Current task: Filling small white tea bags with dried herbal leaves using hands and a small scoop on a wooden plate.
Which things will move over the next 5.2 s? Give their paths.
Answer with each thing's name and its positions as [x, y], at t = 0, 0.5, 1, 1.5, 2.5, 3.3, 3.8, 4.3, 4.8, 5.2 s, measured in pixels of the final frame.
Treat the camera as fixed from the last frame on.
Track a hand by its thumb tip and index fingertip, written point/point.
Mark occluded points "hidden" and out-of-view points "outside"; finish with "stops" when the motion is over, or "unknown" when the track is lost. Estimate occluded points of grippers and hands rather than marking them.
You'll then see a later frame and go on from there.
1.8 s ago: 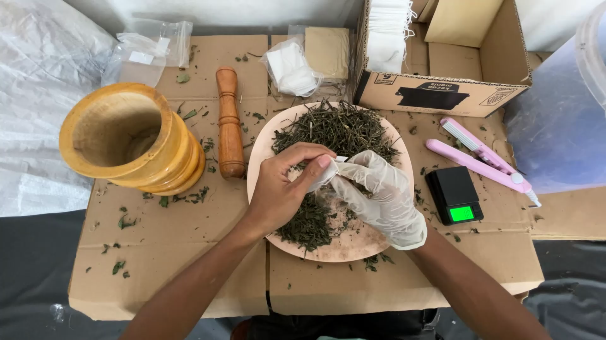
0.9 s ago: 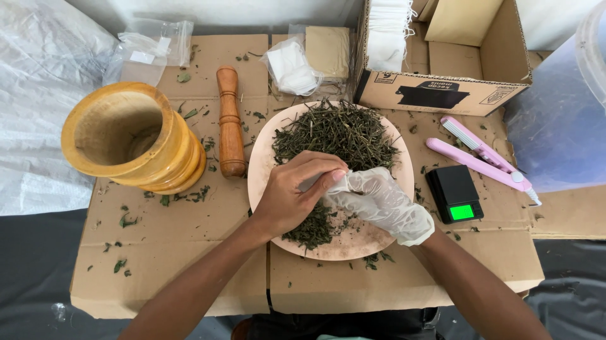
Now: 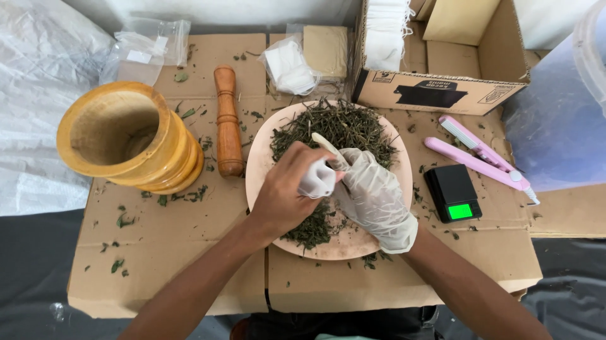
small white tea bag: [317, 178] [329, 196] [314, 176] [322, 188] [305, 172] [322, 195] [329, 202] [307, 168] stops
left hand: [335, 185]/[333, 160] [343, 192]/[344, 175] [329, 172]/[330, 157] [343, 206]/[336, 174] [327, 168]/[331, 163] [343, 194]/[340, 170] [350, 200]/[347, 177] [325, 162]/[325, 159] [324, 160]/[325, 163] [334, 164]/[322, 147]
right hand: [339, 179]/[332, 156] [322, 192]/[321, 147] [313, 206]/[321, 128] [359, 175]/[355, 145] [331, 218]/[311, 150] [324, 184]/[325, 152] [319, 186]/[320, 164] [326, 172]/[324, 171] [322, 174]/[321, 171] [342, 153]/[343, 146]

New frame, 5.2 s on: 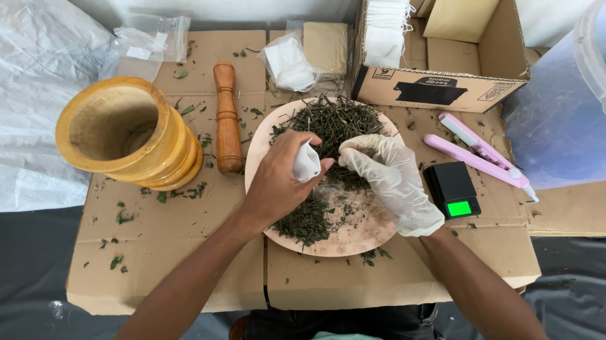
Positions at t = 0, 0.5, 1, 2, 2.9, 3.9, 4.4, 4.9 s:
small white tea bag: [305, 162] [325, 173] [320, 165] [323, 177] [328, 173] [309, 158] [286, 163] [287, 164]
clear plastic spoon: [341, 196] hidden hidden hidden hidden [347, 191] [328, 158] [342, 189]
left hand: [332, 162]/[320, 145] [347, 188]/[335, 144] [342, 182]/[332, 143] [343, 195]/[337, 152] [333, 182]/[338, 162] [322, 174]/[319, 141] [300, 177]/[296, 137] [302, 184]/[297, 143]
right hand: [340, 152]/[341, 144] [332, 168]/[342, 152] [332, 170]/[319, 161] [338, 196]/[332, 179] [342, 197]/[340, 179] [372, 208]/[365, 190] [368, 180]/[352, 178] [376, 168]/[365, 169]

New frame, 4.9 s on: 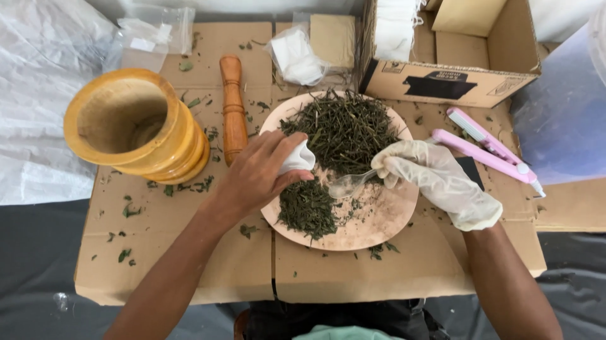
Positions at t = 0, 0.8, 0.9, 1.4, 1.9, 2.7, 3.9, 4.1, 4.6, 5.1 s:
small white tea bag: [297, 158] [305, 164] [304, 162] [303, 166] [307, 173] [307, 171] stops
clear plastic spoon: [352, 183] [353, 193] [347, 193] [340, 188] [365, 173] [341, 164] [341, 160] [344, 157] [351, 157] [351, 157]
left hand: [313, 178]/[307, 137] [319, 184]/[316, 142] [319, 184]/[315, 141] [318, 186]/[312, 143] [320, 196]/[314, 153] [326, 192]/[317, 154] [321, 186]/[314, 149] stops
right hand: [386, 163]/[375, 164] [368, 175]/[361, 178] [363, 174]/[356, 178] [371, 165]/[358, 167] [405, 149]/[389, 148] [375, 150]/[363, 144] [375, 171]/[366, 161] [381, 157]/[372, 154] [396, 149]/[383, 150] [390, 148]/[376, 147]

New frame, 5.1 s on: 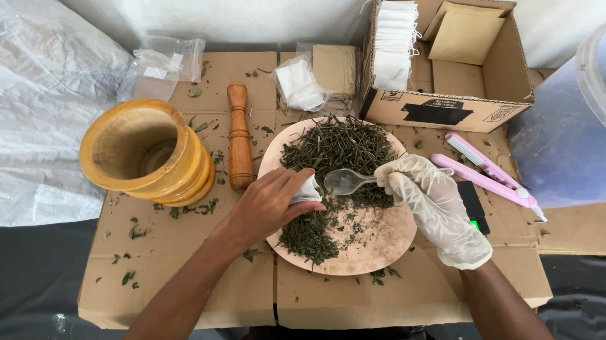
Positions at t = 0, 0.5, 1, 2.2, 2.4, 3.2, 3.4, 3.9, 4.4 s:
small white tea bag: [306, 191] [307, 191] [298, 180] [299, 181] [300, 179] [303, 183] [303, 183] [303, 184] [305, 188]
clear plastic spoon: [351, 180] [349, 188] [357, 168] [340, 199] [338, 208] [337, 204] [336, 207] [350, 199] [347, 181]
left hand: [323, 207]/[315, 174] [323, 207]/[315, 173] [317, 197]/[305, 164] [316, 196]/[306, 164] [316, 194]/[305, 162] [319, 201]/[312, 166] [318, 202]/[312, 166] [319, 204]/[311, 165] [322, 209]/[315, 171]
right hand: [390, 172]/[376, 171] [385, 177]/[372, 177] [386, 181]/[375, 171] [370, 187]/[359, 184] [367, 192]/[356, 191] [363, 194]/[351, 192] [365, 193]/[352, 190] [384, 181]/[370, 180] [392, 164]/[377, 163]

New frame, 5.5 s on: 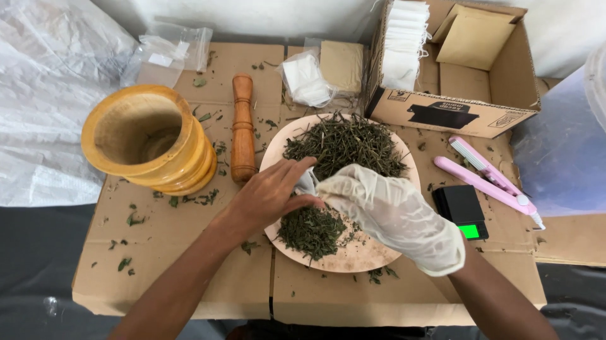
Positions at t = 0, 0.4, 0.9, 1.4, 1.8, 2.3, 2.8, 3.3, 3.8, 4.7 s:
clear plastic spoon: [317, 186] [338, 173] [335, 200] [336, 204] [351, 202] [330, 189] [332, 206] [350, 192] [347, 184] [322, 181]
left hand: [322, 205]/[318, 161] [316, 197]/[314, 154] [316, 198]/[316, 155] [314, 196]/[314, 154] [312, 195]/[313, 152] [314, 194]/[310, 151] [314, 195]/[310, 157] [313, 200]/[312, 160] [321, 212]/[319, 170] [323, 216]/[319, 170]
right hand: [343, 197]/[331, 176] [375, 175]/[366, 166] [362, 185]/[355, 180] [364, 185]/[357, 181] [376, 181]/[369, 178] [354, 189]/[347, 180] [356, 189]/[347, 186] [389, 171]/[378, 167] [385, 168]/[376, 165] [336, 178]/[329, 175]

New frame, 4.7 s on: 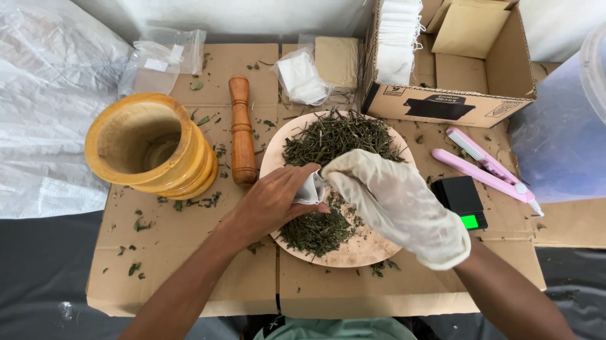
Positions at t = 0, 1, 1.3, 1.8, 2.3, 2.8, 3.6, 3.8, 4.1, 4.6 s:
small white tea bag: [309, 189] [303, 181] [300, 176] [301, 177] [301, 176] [305, 183] [303, 188] [302, 185] [302, 183] [296, 176]
clear plastic spoon: [321, 182] [336, 185] [326, 179] [328, 191] [345, 195] [341, 172] [319, 184] [312, 188] [321, 181] [344, 211]
left hand: [324, 214]/[319, 170] [316, 195]/[314, 162] [313, 190]/[309, 156] [315, 191]/[311, 157] [313, 188]/[308, 157] [319, 196]/[316, 162] [322, 200]/[317, 164] [317, 200]/[314, 160] [315, 196]/[310, 161] [314, 193]/[303, 153]
right hand: [335, 179]/[328, 175] [357, 176]/[352, 171] [346, 177]/[338, 168] [344, 181]/[335, 178] [376, 170]/[365, 170] [384, 151]/[372, 150] [319, 180]/[311, 170] [324, 197]/[318, 193] [354, 188]/[340, 184] [373, 189]/[363, 189]

